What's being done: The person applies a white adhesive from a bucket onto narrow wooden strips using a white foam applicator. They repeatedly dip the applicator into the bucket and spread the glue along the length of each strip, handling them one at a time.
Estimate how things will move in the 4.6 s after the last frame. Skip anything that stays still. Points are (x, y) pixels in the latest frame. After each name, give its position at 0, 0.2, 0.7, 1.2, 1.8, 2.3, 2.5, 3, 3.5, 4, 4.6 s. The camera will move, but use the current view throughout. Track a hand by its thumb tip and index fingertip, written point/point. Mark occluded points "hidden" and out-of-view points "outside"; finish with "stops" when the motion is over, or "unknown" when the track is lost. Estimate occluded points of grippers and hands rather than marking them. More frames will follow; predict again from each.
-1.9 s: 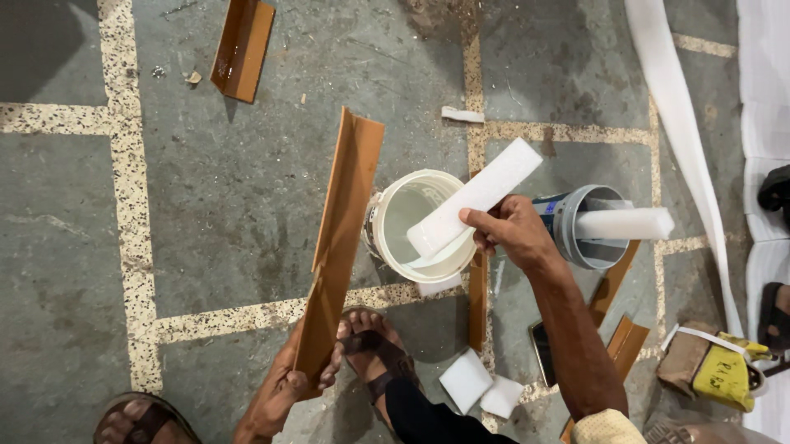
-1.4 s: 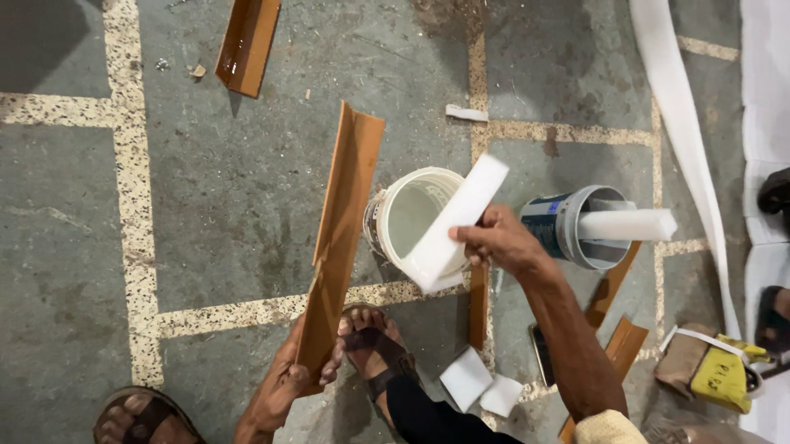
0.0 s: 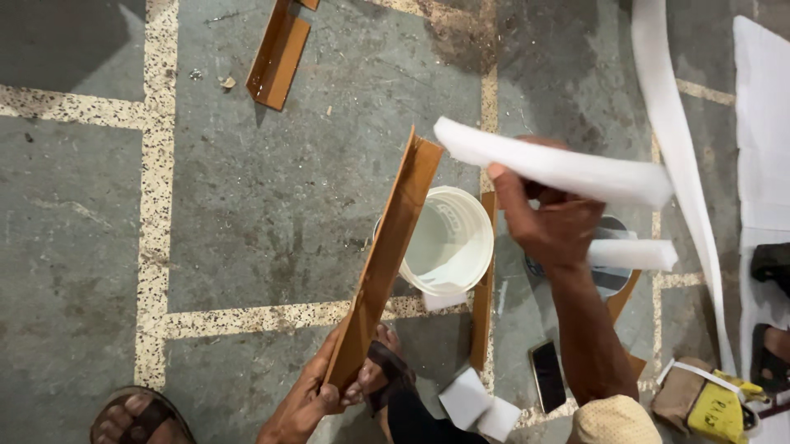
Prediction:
white foam applicator strip: (553, 168) (505, 158) (477, 95) (416, 138) (386, 160) (360, 201) (357, 217) (355, 256) (366, 275) (327, 242) (330, 172)
brown notched L-shaped strip: (384, 259) (380, 256) (374, 233) (343, 253) (323, 233) (309, 237) (305, 231) (313, 247) (301, 251) (302, 248) (296, 192)
left hand: (334, 376)/(357, 314) (331, 378)/(357, 313) (327, 342)/(350, 286) (325, 311)/(343, 259) (299, 346)/(320, 284) (290, 334)/(310, 276) (298, 321)/(310, 270) (309, 312)/(318, 274) (289, 303)/(321, 288) (298, 293)/(322, 293) (292, 234)/(318, 235)
right hand: (497, 165)/(508, 149) (461, 166)/(466, 146) (442, 138)/(442, 142) (394, 166)/(392, 159) (357, 193)/(354, 193) (340, 232)/(337, 226) (338, 242)/(335, 229) (344, 267)/(328, 266) (360, 303)/(350, 302) (331, 265)/(327, 258) (323, 215)/(326, 201)

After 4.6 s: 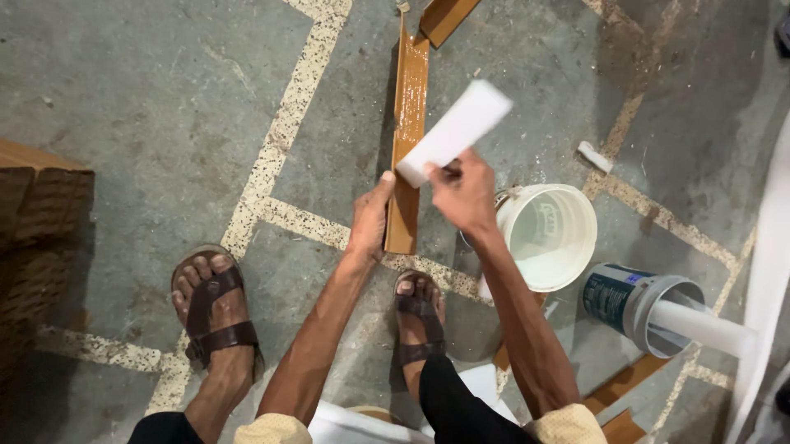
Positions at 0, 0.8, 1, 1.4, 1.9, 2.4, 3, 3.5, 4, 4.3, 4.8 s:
white foam applicator strip: (454, 132) (460, 139) (441, 181) (477, 123) (433, 205) (447, 191) (433, 229) (496, 102) (449, 40) (446, 54) (557, 102)
brown notched L-shaped strip: (407, 138) (407, 125) (403, 131) (401, 126) (398, 127) (400, 130) (398, 125) (392, 151) (386, 172) (381, 172) (378, 200)
left hand: (387, 176)/(406, 187) (389, 177)/(409, 191) (383, 176)/(400, 185) (383, 177)/(399, 187) (377, 175)/(395, 192) (377, 175)/(392, 191) (378, 174)/(378, 162) (364, 196)/(366, 178) (347, 219)/(353, 202) (347, 215)/(353, 198) (334, 231)/(342, 216)
right hand: (429, 171)/(435, 158) (425, 171)/(430, 157) (410, 217)/(412, 198) (440, 150)/(445, 133) (424, 234)/(414, 226) (426, 212)/(421, 204) (424, 239)/(416, 230) (457, 126)/(457, 115) (440, 69)/(441, 60) (432, 96)/(435, 92) (507, 129)/(504, 129)

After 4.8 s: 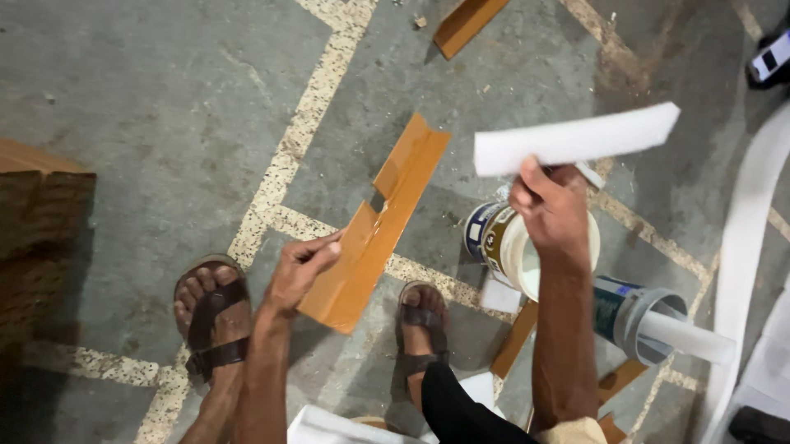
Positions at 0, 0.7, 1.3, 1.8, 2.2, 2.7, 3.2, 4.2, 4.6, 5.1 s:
white foam applicator strip: (575, 139) (455, 147) (487, 114) (468, 173) (486, 130) (462, 169) (448, 173) (467, 120) (502, 105) (540, 206)
brown notched L-shaped strip: (383, 220) (384, 230) (394, 230) (401, 226) (404, 224) (403, 222) (401, 222) (403, 226) (404, 224) (408, 221)
left hand: (336, 250)/(344, 234) (335, 257)/(344, 242) (345, 276)/(355, 245) (355, 280)/(362, 246) (356, 278)/(369, 244) (354, 276)/(362, 244) (352, 274)/(362, 241) (356, 280)/(362, 246) (356, 278)/(363, 247) (352, 257)/(365, 232)
right hand: (523, 162)/(519, 161) (429, 172)/(434, 161) (453, 135)/(463, 129) (435, 185)/(445, 173) (454, 139)/(454, 145) (440, 168)/(446, 161) (425, 181)/(431, 168) (440, 149)/(443, 153) (468, 127)/(470, 131) (487, 210)/(487, 203)

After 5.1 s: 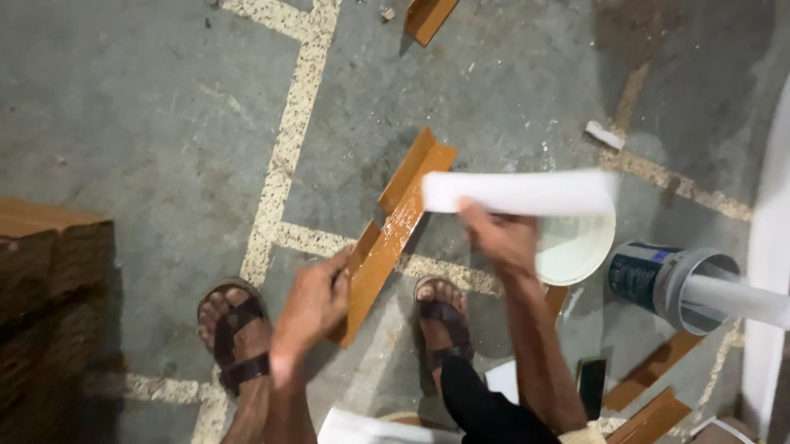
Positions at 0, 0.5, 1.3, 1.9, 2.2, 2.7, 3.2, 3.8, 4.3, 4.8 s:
white foam applicator strip: (518, 194) (594, 233) (578, 236) (623, 168) (555, 198) (598, 201) (640, 177) (609, 198) (609, 192) (605, 191)
brown notched L-shaped strip: (391, 229) (370, 153) (500, 78) (532, 143) (520, 146) (514, 156) (520, 157) (522, 157) (518, 154) (513, 152)
left hand: (342, 275)/(352, 247) (235, 160)/(264, 125) (451, 32)/outside (544, 82)/(536, 29) (536, 89)/(529, 43) (526, 115)/(525, 62) (536, 120)/(537, 65) (542, 108)/(541, 53) (535, 103)/(532, 49) (530, 105)/(528, 52)
right hand: (464, 208)/(466, 199) (553, 233)/(563, 221) (573, 247)/(566, 249) (598, 139)/(628, 114) (533, 172)/(546, 158) (554, 168)/(563, 159) (602, 157)/(618, 137) (581, 161)/(594, 151) (581, 152)/(597, 137) (570, 156)/(581, 144)

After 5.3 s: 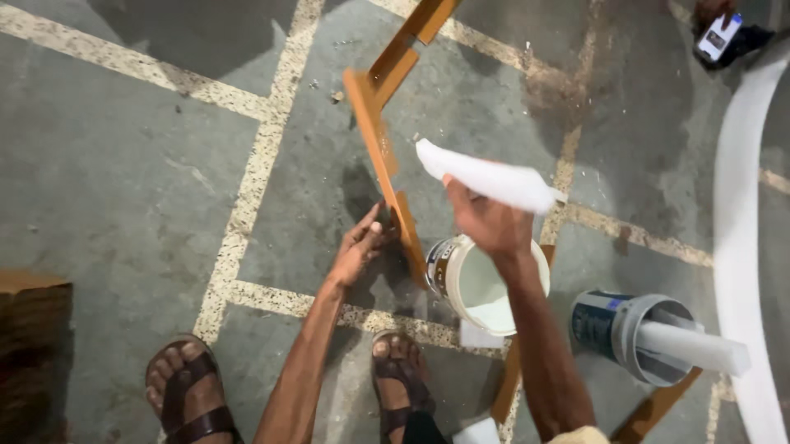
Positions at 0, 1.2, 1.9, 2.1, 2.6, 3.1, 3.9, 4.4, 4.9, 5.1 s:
white foam applicator strip: (485, 178) (358, 119) (362, 138) (391, 176) (346, 107) (417, 83) (397, 74) (371, 183) (403, 140) (382, 187)
brown notched L-shaped strip: (388, 183) (361, 230) (363, 233) (354, 232) (351, 229) (349, 222) (349, 218) (343, 219) (350, 204) (354, 204)
left hand: (374, 224)/(380, 206) (366, 268)/(351, 249) (362, 265)/(359, 247) (356, 268)/(353, 251) (355, 270)/(354, 252) (353, 269)/(353, 254) (351, 267)/(350, 253) (346, 259)/(347, 247) (354, 251)/(361, 242) (362, 250)/(363, 237)
right hand: (449, 179)/(455, 166) (368, 152)/(360, 142) (375, 158)/(372, 149) (396, 198)/(388, 190) (365, 124)/(356, 110) (393, 119)/(389, 115) (387, 102)/(385, 95) (383, 199)/(373, 192) (389, 179)/(383, 172) (387, 198)/(375, 191)

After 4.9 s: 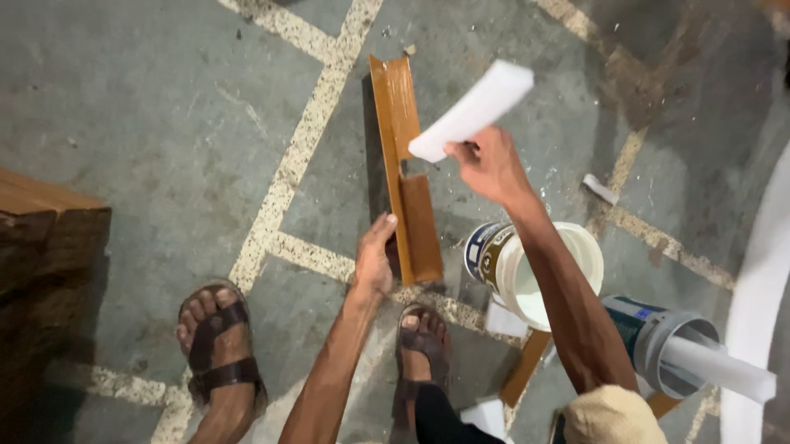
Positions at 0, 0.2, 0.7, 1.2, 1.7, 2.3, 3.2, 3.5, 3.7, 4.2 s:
white foam applicator strip: (474, 111) (439, 158) (470, 139) (455, 189) (440, 277) (729, 404) (632, 364) (762, 409) outside outside
brown notched L-shaped strip: (406, 170) (410, 171) (410, 172) (410, 172) (422, 145) (620, 130) outside stops
brown notched L-shaped strip: (535, 344) (535, 344) (535, 344) (535, 344) (535, 344) (535, 344) (651, 361) outside outside (685, 392)
left hand: (392, 218)/(397, 209) (400, 219)/(400, 204) (400, 221)/(382, 203) (396, 221)/(382, 205) (396, 193)/(390, 173) (534, 88)/(515, 89) (432, 211)/(425, 179) outside outside (700, 304)/(699, 276)
right hand: (448, 151)/(444, 141) (442, 171)/(430, 161) (458, 183)/(447, 174) (458, 215)/(441, 206) (452, 287)/(434, 280) (668, 352)/(696, 349) (606, 361)/(662, 357) (723, 435)/outside outside outside

